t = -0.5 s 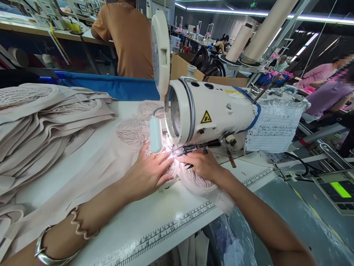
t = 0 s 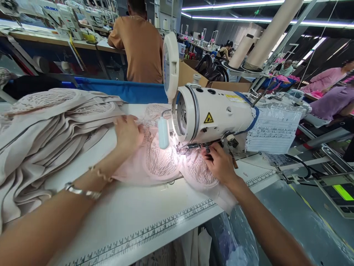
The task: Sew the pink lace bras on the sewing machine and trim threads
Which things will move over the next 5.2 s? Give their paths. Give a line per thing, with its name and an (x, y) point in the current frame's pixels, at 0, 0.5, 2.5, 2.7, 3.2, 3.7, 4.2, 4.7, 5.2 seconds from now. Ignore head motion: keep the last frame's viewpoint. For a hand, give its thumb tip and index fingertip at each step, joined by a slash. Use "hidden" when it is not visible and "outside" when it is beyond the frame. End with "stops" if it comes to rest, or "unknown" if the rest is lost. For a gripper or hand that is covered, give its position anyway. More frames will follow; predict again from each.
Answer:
pale pink lace bra: (119, 123) (87, 115) outside hidden hidden hidden hidden outside outside
black thread snips: (208, 155) (156, 192) outside outside outside outside outside outside outside
right hand: (201, 155)/(200, 154) (144, 186)/(148, 210) outside outside outside unknown

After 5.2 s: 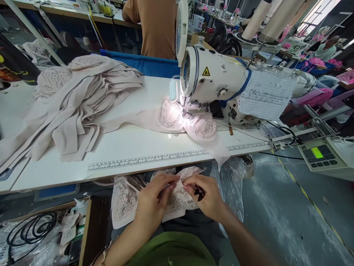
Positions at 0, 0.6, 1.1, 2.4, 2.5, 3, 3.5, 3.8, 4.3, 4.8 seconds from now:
pale pink lace bra: (179, 195) (180, 198) (175, 198) (170, 194) (171, 195) (171, 194) (172, 191) (170, 194) (181, 199) (186, 196)
black thread snips: (199, 193) (195, 190) (199, 192) (205, 174) (207, 175) (208, 178) (206, 174) (213, 175) (201, 188) (212, 181)
left hand: (171, 182)/(179, 181) (174, 184)/(177, 184) (166, 183)/(164, 185) (152, 193)/(154, 191) (150, 191)/(151, 191) (150, 181)/(149, 181) (148, 180)/(149, 180) (148, 183)/(148, 182) (183, 187)/(184, 198) (182, 184)/(180, 195)
right hand: (185, 186)/(182, 190) (180, 186)/(176, 190) (193, 184)/(191, 192) (191, 178)/(196, 181) (193, 179)/(198, 181) (195, 172)/(203, 179) (194, 170)/(195, 174) (199, 176)/(203, 181) (186, 187)/(189, 187) (198, 179)/(202, 184)

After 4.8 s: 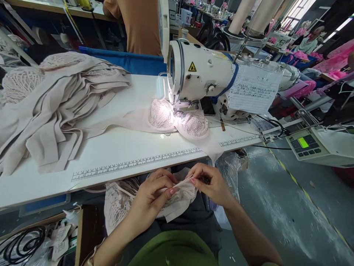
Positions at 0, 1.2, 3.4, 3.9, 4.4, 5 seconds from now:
pale pink lace bra: (178, 198) (179, 199) (144, 198) (153, 174) stops
black thread snips: (205, 180) (188, 179) (187, 184) (199, 145) (194, 120) (186, 125)
left hand: (175, 185)/(173, 197) (185, 180)/(187, 184) (135, 195)/(141, 193) (166, 144)/(172, 141) (168, 126)/(170, 131) (162, 122)/(172, 121)
right hand: (190, 179)/(195, 183) (188, 177)/(183, 179) (179, 199)/(191, 192) (193, 144)/(189, 147) (192, 119)/(189, 118) (191, 121)/(177, 120)

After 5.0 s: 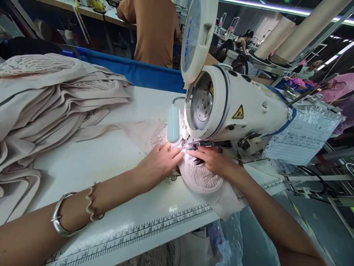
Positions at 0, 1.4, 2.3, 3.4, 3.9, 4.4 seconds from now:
pale pink lace bra: (184, 159) (183, 160) (176, 164) (170, 152) (169, 151) (168, 149)
black thread snips: (198, 161) (197, 164) (201, 165) (201, 171) stops
left hand: (168, 158)/(180, 155) (174, 161)/(184, 154) (181, 165)/(184, 169) (173, 159)/(182, 162) (177, 158)/(183, 160) (180, 163)/(183, 161)
right hand: (204, 156)/(186, 152) (203, 159)/(187, 155) (201, 162)/(193, 164) (198, 158)/(187, 161) stops

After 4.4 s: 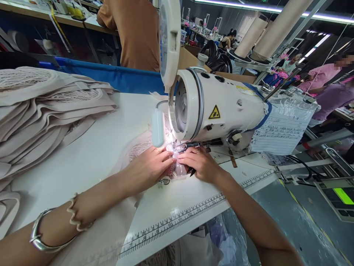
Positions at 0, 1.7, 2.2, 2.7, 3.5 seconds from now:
pale pink lace bra: (157, 154) (146, 138) (131, 129) (137, 131) (137, 131)
black thread snips: (191, 171) (192, 168) (193, 178) (200, 238) outside
left hand: (171, 166)/(175, 164) (159, 153)/(173, 154) (130, 136)/(120, 114) outside unknown
right hand: (189, 159)/(177, 162) (193, 157)/(183, 165) (192, 168)/(177, 173) (192, 216)/(170, 230) outside

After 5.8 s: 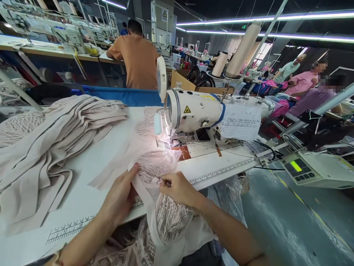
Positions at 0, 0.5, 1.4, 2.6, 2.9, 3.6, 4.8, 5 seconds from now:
pale pink lace bra: (159, 188) (163, 181) (180, 177) (180, 176) (180, 177) (180, 173) (176, 168) (175, 167)
black thread snips: (165, 182) (174, 181) (180, 152) (174, 158) (174, 157) (176, 154) (182, 158) (182, 158)
right hand: (159, 185)/(168, 189) (181, 181)/(175, 186) (178, 151)/(179, 153) (179, 154)/(172, 148) (180, 154)/(172, 149) (180, 152)/(172, 150) (187, 157)/(174, 149) (186, 156)/(174, 149)

